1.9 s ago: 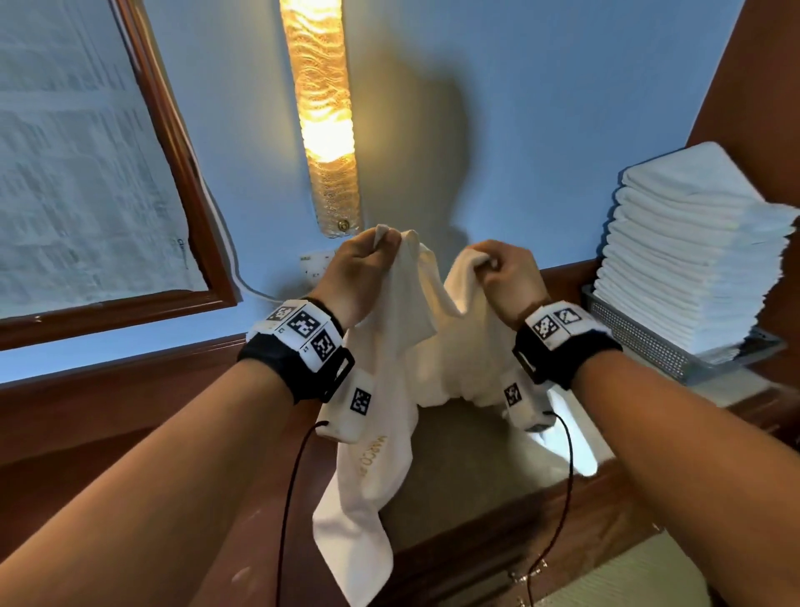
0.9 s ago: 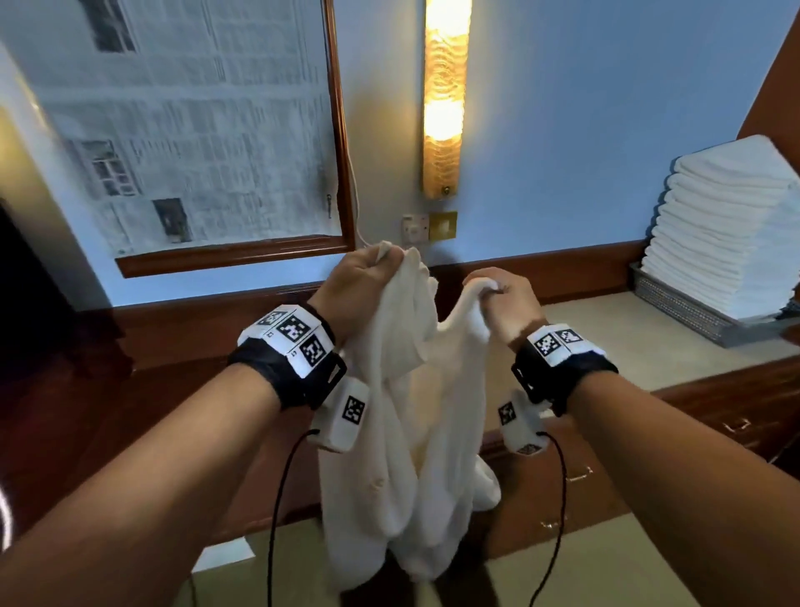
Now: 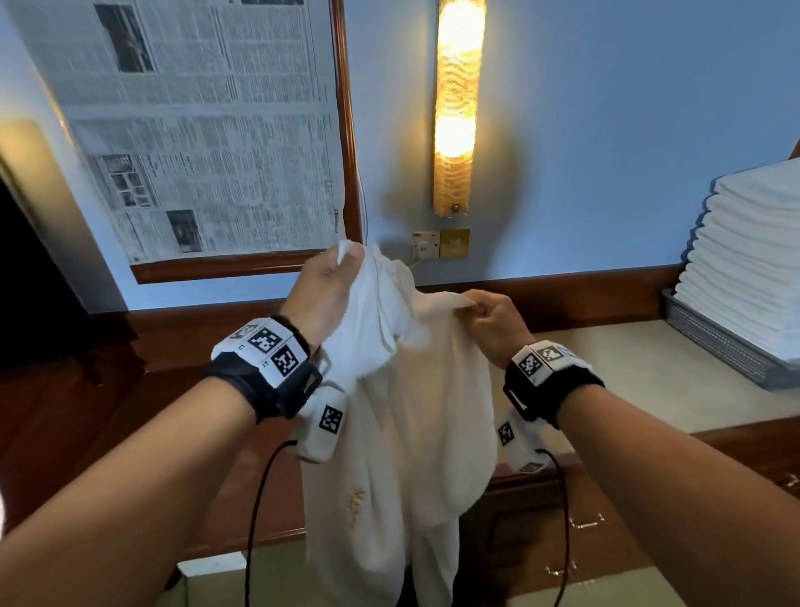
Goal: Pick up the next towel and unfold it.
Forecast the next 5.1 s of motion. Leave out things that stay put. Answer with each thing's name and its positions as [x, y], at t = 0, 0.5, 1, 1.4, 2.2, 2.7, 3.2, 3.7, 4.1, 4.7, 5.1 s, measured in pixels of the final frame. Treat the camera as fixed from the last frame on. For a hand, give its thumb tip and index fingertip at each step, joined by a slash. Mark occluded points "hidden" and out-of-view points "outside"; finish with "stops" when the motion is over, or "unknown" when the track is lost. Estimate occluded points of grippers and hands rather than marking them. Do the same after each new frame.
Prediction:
white towel: [400, 432] [420, 410] [402, 426] [412, 426] [384, 417] [364, 309] [340, 281] [333, 302] [364, 330] [365, 401] [349, 438]
left hand: [370, 238]/[379, 260] [379, 217]/[367, 261] [385, 242]/[379, 287] [384, 231]/[358, 287] [334, 174]/[319, 199] [327, 18]/[304, 72] outside/[297, 32] [303, 52]/[275, 82] [340, 125]/[341, 167] [359, 203]/[347, 235] [313, 226]/[288, 265]
right hand: [459, 310]/[449, 316] [419, 272]/[442, 286] [420, 286]/[418, 301] [426, 294]/[451, 298] [423, 129]/[415, 130] [352, 29]/[347, 44] outside/[307, 10] [300, 78]/[276, 100] [343, 119]/[351, 137] [357, 181]/[370, 196] [379, 365]/[380, 377]

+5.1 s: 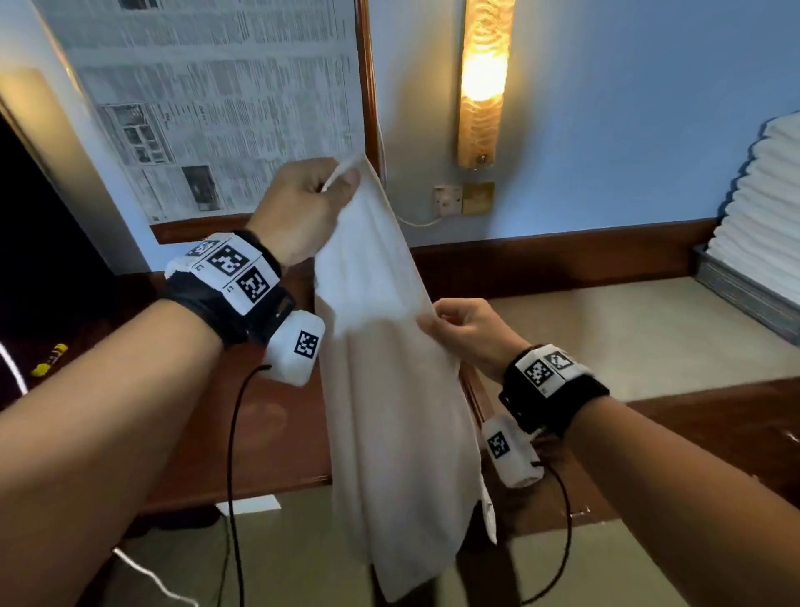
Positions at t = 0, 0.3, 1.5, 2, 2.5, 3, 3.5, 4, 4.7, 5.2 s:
white towel: [394, 388] [362, 388] [321, 426] [355, 405] [348, 424] [352, 456] [392, 431] [458, 377] [500, 376] [461, 370]
left hand: [354, 169]/[327, 212] [282, 180]/[255, 217] [326, 253]/[303, 284] [300, 254]/[277, 288] [257, 235]/[242, 272] [381, 305]/[369, 329] [381, 280]/[361, 300] [436, 302]/[418, 325] [439, 291]/[429, 314] [423, 297]/[404, 322]
right hand: [419, 317]/[418, 330] [454, 388]/[457, 397] [348, 280]/[358, 303] [443, 444]/[454, 456] [561, 489]/[560, 496] [381, 334]/[382, 316] [384, 269]/[399, 286] [450, 196]/[461, 206] [493, 243]/[490, 244] [443, 247]/[442, 253]

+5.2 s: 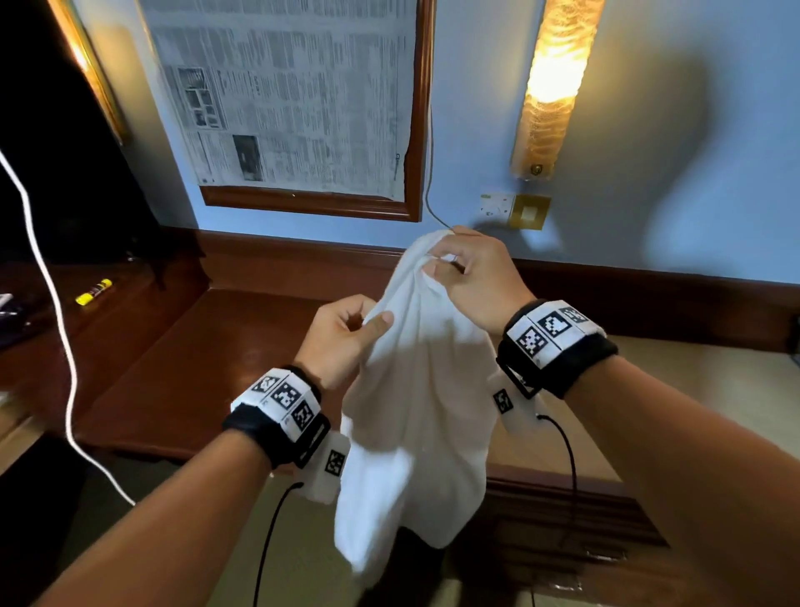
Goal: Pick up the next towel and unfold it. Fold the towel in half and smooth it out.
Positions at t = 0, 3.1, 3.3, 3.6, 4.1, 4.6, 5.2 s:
white towel: [415, 407] [310, 347] [327, 373] [330, 381] [329, 372] [324, 378] [324, 364]
left hand: [394, 315]/[368, 337] [202, 244]/[210, 239] [266, 308]/[258, 314] [265, 393]/[262, 366] [277, 371]/[275, 350] stops
right hand: [429, 263]/[425, 271] [466, 273]/[472, 264] [424, 333]/[434, 324] [389, 402]/[407, 382] [390, 377]/[407, 363] [387, 377]/[405, 361] [380, 381]/[396, 364]

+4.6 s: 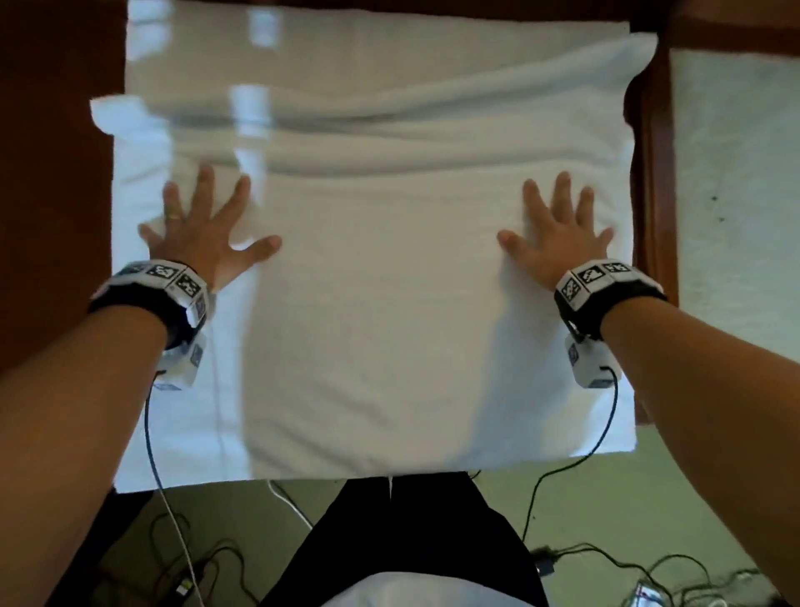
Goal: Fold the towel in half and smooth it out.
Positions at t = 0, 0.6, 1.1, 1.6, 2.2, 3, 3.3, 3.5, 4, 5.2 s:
white towel: [375, 250] [370, 225] [367, 219] [355, 248] [359, 255] [367, 261] [369, 255] [375, 261] [377, 299] [383, 212]
left hand: [280, 246]/[247, 185] [291, 267]/[253, 198] [299, 336]/[265, 271] [281, 423]/[249, 358] [285, 438]/[256, 372] [301, 442]/[293, 368] [267, 454]/[293, 394] [224, 458]/[257, 412] [156, 454]/[182, 476] [192, 244]/[185, 191]
right hand: [502, 237]/[527, 189] [492, 251]/[512, 200] [490, 330]/[517, 275] [551, 415]/[594, 369] [400, 451]/[410, 385] [496, 441]/[512, 373] [535, 447]/[503, 393] [556, 441]/[540, 408] [574, 430]/[573, 424] [585, 230]/[578, 204]

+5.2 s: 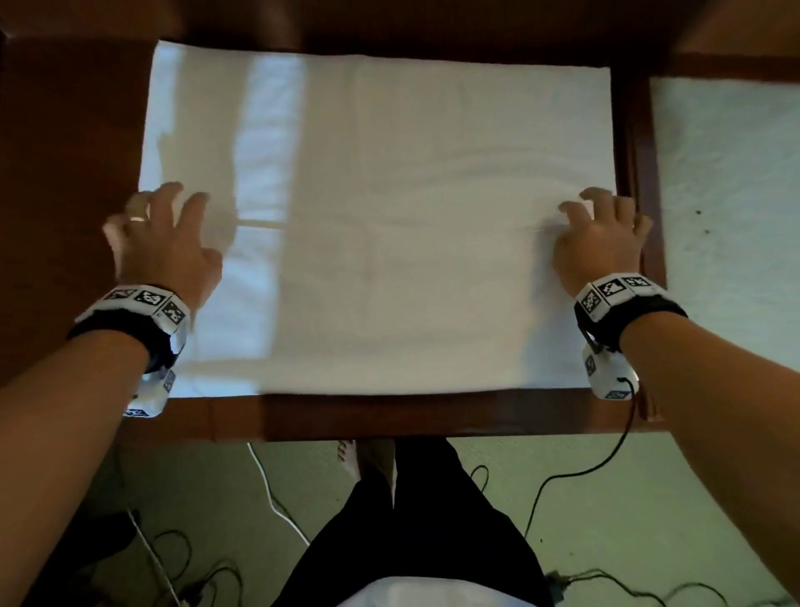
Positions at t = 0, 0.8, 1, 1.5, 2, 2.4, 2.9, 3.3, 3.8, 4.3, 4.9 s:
white towel: [381, 225] [369, 257] [367, 257] [377, 257] [369, 261] [368, 262] [363, 262] [363, 256] [363, 260] [364, 270] [372, 292]
left hand: [204, 255]/[199, 207] [348, 363]/[326, 305] [346, 362]/[325, 305] [340, 356]/[331, 298] [268, 382]/[257, 325] [275, 359]/[243, 311] [362, 377]/[342, 314] [390, 377]/[380, 318] [392, 374]/[378, 315] [396, 374]/[383, 315] [295, 411]/[281, 372]
right hand: [573, 242]/[566, 218] [378, 378]/[381, 325] [528, 330]/[542, 287] [375, 341]/[377, 299] [373, 342]/[374, 296] [364, 345]/[371, 299] [557, 337]/[586, 300] [525, 321]/[539, 275] [564, 373]/[582, 330] [552, 432]/[609, 390] [473, 420]/[486, 390]

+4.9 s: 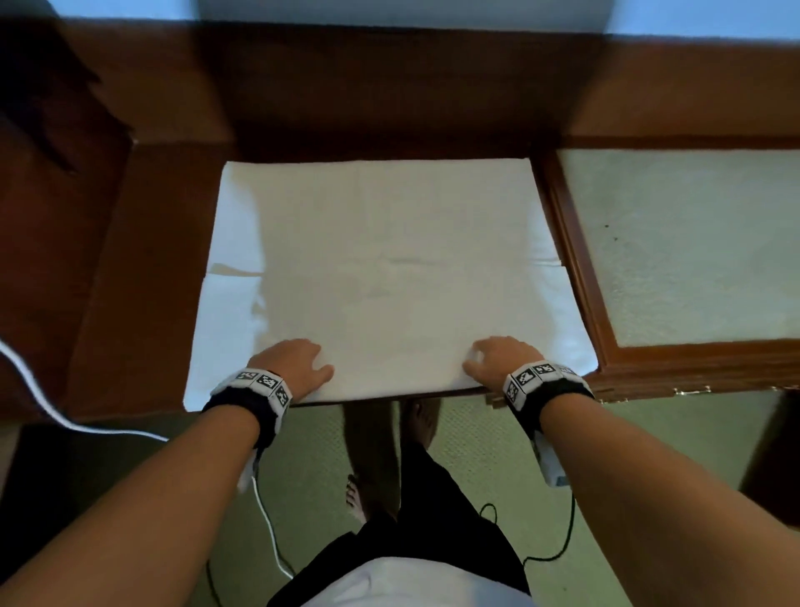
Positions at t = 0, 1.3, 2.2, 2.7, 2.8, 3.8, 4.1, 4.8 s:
white towel: [385, 275] [391, 275] [396, 276] [383, 319] [383, 321] [384, 277] stops
left hand: [331, 366]/[317, 345] [315, 195]/[312, 163] [298, 200]/[283, 198] [284, 387]/[279, 364] [283, 398]/[282, 369] [308, 347]/[323, 313] [312, 352]/[325, 317] [310, 342]/[317, 317]
right hand: [466, 364]/[474, 351] [479, 184]/[467, 155] [506, 190]/[510, 190] [533, 350]/[532, 340] [536, 367]/[532, 355] [543, 343]/[518, 307] [556, 340]/[541, 304] [523, 343]/[519, 328]

